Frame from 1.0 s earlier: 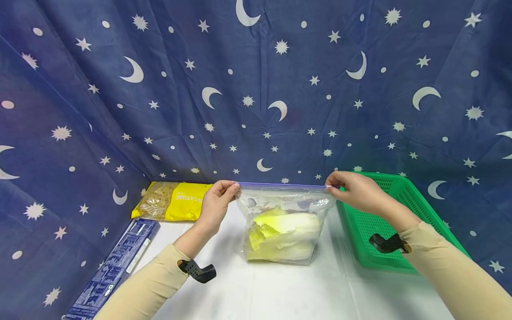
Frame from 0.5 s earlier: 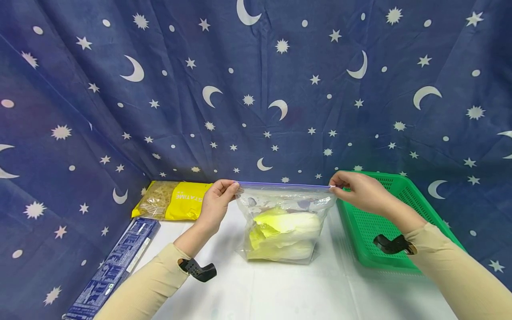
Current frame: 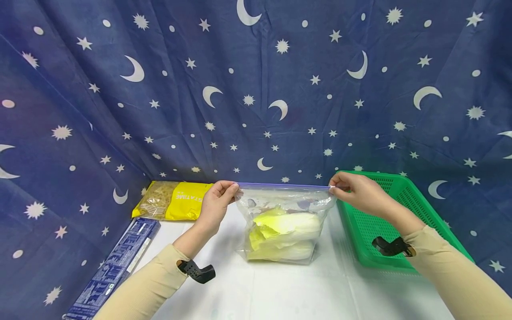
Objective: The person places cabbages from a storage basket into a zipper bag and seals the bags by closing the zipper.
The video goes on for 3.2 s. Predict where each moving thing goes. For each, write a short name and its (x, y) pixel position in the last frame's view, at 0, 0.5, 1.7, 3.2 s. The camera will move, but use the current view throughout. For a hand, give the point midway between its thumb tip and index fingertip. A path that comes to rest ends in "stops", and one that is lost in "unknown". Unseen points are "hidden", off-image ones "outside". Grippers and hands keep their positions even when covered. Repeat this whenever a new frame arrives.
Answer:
clear zipper bag with cabbage: (283, 224) (282, 225) (283, 224) (271, 195)
right hand: (330, 190) (327, 191) (328, 199) (314, 187)

